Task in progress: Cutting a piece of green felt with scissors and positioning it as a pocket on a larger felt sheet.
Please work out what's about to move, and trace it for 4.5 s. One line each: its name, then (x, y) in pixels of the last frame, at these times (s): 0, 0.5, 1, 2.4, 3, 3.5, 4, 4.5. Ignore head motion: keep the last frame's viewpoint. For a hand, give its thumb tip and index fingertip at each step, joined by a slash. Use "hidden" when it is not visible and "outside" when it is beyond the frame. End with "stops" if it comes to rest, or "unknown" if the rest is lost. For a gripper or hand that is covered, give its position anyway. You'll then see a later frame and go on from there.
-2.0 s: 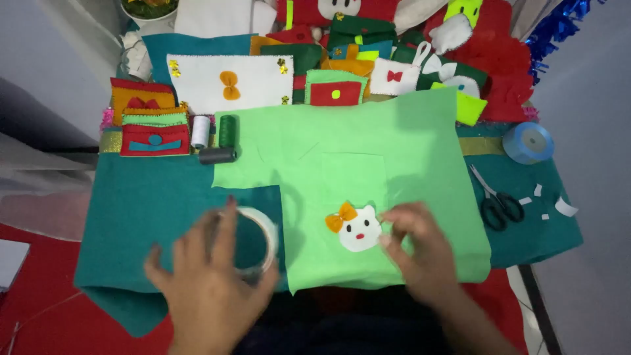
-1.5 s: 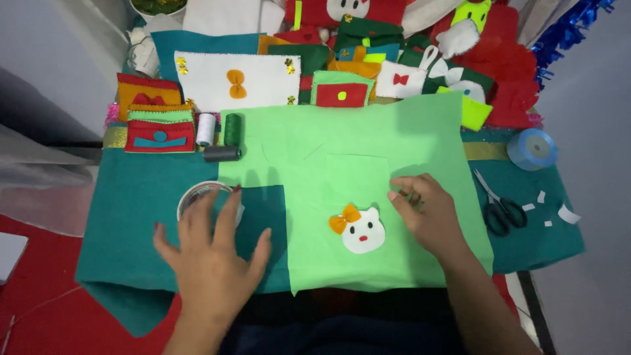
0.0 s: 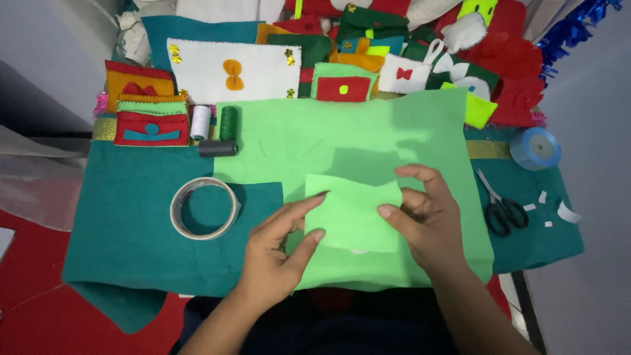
small light green felt piece: (353, 214) (364, 252) (344, 255) (351, 250) (349, 254) (351, 256) (358, 259) (351, 252)
left hand: (321, 232)/(321, 197) (356, 293)/(328, 256) (339, 270)/(326, 214) (346, 267)/(344, 245) (337, 261)/(330, 244) (339, 262)/(334, 249) (354, 275)/(347, 257) (339, 266)/(328, 238)
right hand: (380, 207)/(394, 178) (384, 276)/(390, 274) (378, 282)/(368, 284) (379, 253)/(380, 261) (371, 258)/(381, 257) (374, 257)/(385, 260) (383, 251)/(392, 254) (377, 263)/(389, 262)

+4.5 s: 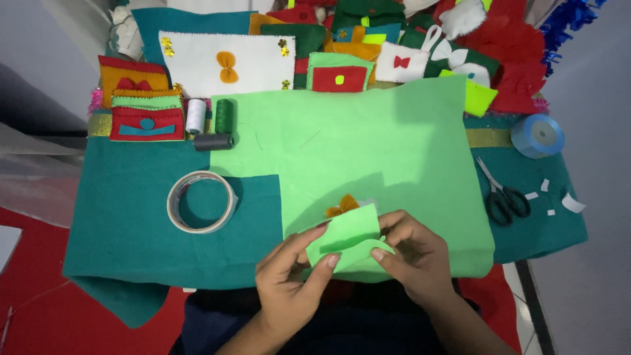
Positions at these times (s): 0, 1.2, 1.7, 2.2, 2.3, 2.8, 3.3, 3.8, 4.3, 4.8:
small light green felt piece: (347, 242) (344, 230) (262, 197) (291, 202) (308, 210) (337, 221) (336, 215) (334, 217) (342, 224) (360, 229)
white felt cat face with orange bow: (353, 205) (353, 205) (353, 205) (374, 200) (381, 203) (341, 220) (340, 222) (394, 204) (408, 195) (408, 195)
left hand: (334, 256)/(323, 228) (328, 254)/(348, 249) (275, 221)/(260, 201) (299, 224)/(280, 203) (315, 232)/(277, 196) (345, 243)/(303, 186) (348, 247)/(311, 186) (313, 232)/(328, 209) (337, 245)/(319, 199) (359, 291)/(337, 212)
right hand: (374, 252)/(386, 252) (375, 242)/(390, 246) (412, 198)/(410, 198) (393, 199)/(396, 199) (404, 200)/(408, 196) (357, 214)/(358, 211) (357, 214)/(357, 208) (410, 197)/(411, 191) (390, 214)/(406, 171) (393, 220)/(411, 242)

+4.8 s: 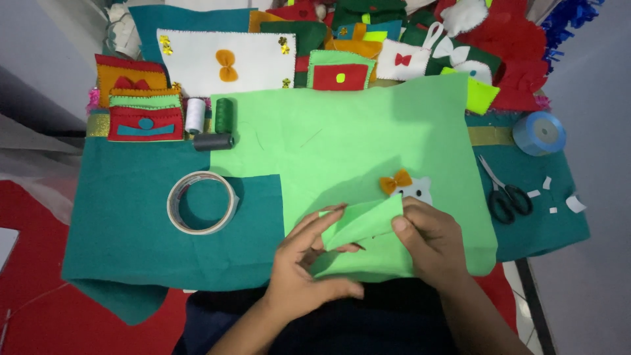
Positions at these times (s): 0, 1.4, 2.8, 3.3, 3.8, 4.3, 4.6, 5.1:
small light green felt piece: (363, 229) (355, 246) (335, 236) (356, 240) (367, 211) (353, 211) (346, 204) (351, 209)
left hand: (363, 292)/(341, 212) (330, 237)/(335, 220) (312, 230)/(305, 201) (344, 252)/(349, 243) (361, 222)/(360, 219) (349, 219)/(367, 216) (347, 212)/(359, 209) (350, 205)/(357, 196)
right hand: (396, 220)/(414, 242) (376, 222)/(381, 216) (358, 236)/(368, 245) (349, 252)/(352, 253) (505, 122)/(508, 116) (493, 124)/(495, 117) (494, 113)/(495, 110) (391, 196)/(398, 192)

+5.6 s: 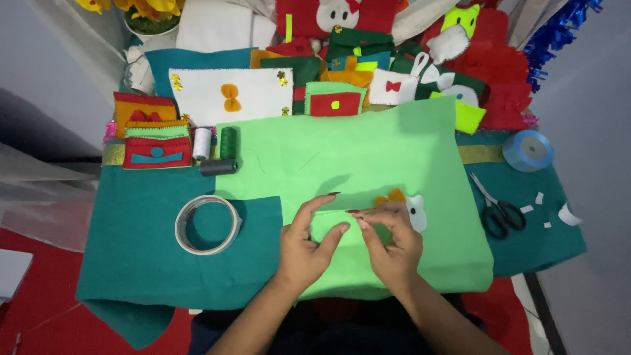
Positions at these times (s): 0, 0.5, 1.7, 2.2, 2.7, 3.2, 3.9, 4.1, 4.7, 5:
left hand: (344, 226)/(337, 202) (335, 225)/(324, 192) (325, 223)/(321, 193) (327, 222)/(327, 193) (331, 221)/(331, 193) (330, 224)/(330, 194) (336, 231)/(327, 190) (339, 234)/(333, 191) (334, 226)/(325, 186) (334, 227)/(327, 186)
right hand: (360, 218)/(363, 219) (352, 218)/(357, 221) (355, 221)/(345, 224) (354, 220)/(346, 223) (353, 220)/(347, 225) (352, 222)/(347, 225) (355, 220)/(349, 223) (355, 221)/(351, 225) (358, 213)/(355, 213) (355, 217)/(349, 217)

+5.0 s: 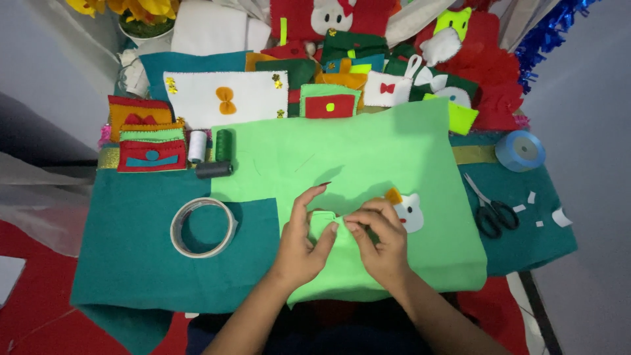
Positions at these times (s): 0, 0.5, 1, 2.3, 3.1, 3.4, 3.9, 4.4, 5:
small light green felt piece: (333, 229) (165, 250) (161, 248) (156, 248) stops
white felt cat face with orange bow: (405, 211) (405, 211) (405, 211) (405, 211) (439, 143) stops
black-handled scissors: (490, 207) (490, 207) (490, 207) (490, 207) (490, 207) (490, 207) (482, 218) (389, 333) outside
left hand: (331, 228)/(323, 186) (142, 255)/(153, 232) (178, 243)/(164, 230) (281, 299)/(263, 295) (309, 319)/(326, 293) (315, 321)/(320, 298) (325, 328)/(330, 283) (328, 319)/(327, 276) (338, 324)/(329, 274)
right hand: (351, 217)/(345, 217) (435, 188)/(435, 178) (403, 191)/(419, 172) (465, 175)/(467, 174) (447, 136)/(454, 124) (488, 203)/(502, 195) (499, 232)/(506, 225) (389, 258)/(393, 231) outside

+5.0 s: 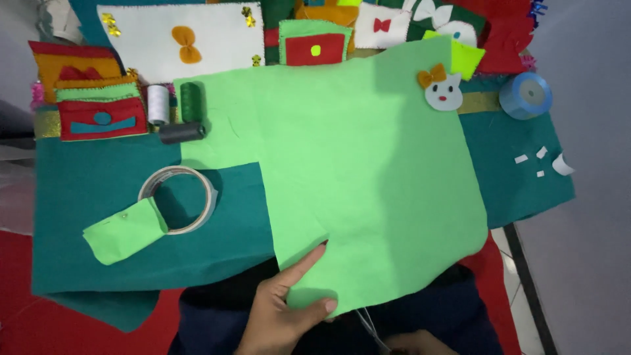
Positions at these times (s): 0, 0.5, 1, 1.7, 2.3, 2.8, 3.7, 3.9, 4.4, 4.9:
black-handled scissors: (379, 340) (379, 339) (379, 336) (368, 333) (368, 334) (364, 339) stops
left hand: (336, 299)/(324, 247) (347, 310)/(325, 251) (343, 314)/(321, 253) (342, 302)/(338, 284) (344, 304)/(337, 283) (346, 308)/(338, 285) (346, 309)/(335, 275) stops

